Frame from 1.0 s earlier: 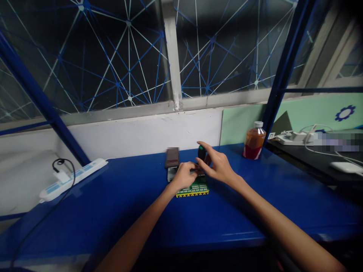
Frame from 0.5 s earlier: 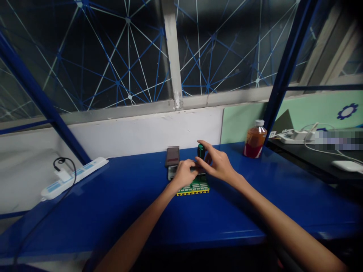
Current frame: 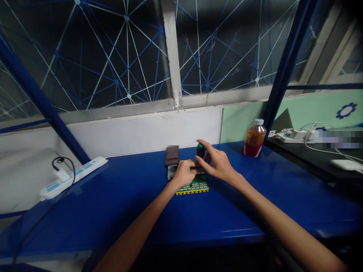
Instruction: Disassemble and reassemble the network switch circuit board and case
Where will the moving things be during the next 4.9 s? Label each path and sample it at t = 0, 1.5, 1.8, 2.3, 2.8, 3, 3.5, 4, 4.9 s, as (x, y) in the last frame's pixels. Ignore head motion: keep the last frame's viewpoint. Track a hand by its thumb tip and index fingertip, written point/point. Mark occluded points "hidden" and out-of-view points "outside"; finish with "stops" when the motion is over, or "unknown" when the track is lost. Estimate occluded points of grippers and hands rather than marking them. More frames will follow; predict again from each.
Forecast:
green and black screwdriver: (200, 156) (200, 156) (202, 156) (211, 150) (208, 154) (209, 153) (213, 150) (213, 151) (189, 151)
left hand: (198, 169)/(204, 169) (182, 160)/(175, 146) (184, 158)/(179, 145) (193, 165)/(194, 163) (194, 167)/(195, 166) (195, 168)/(196, 166) (207, 181)/(207, 175) (207, 177)/(207, 178) (186, 168)/(188, 165)
right hand: (199, 158)/(198, 141) (198, 158)/(199, 143) (199, 156)/(200, 142) (208, 153)/(206, 141) (205, 157)/(202, 144) (205, 155)/(203, 144) (211, 146)/(213, 134) (211, 146)/(213, 133) (186, 151)/(188, 136)

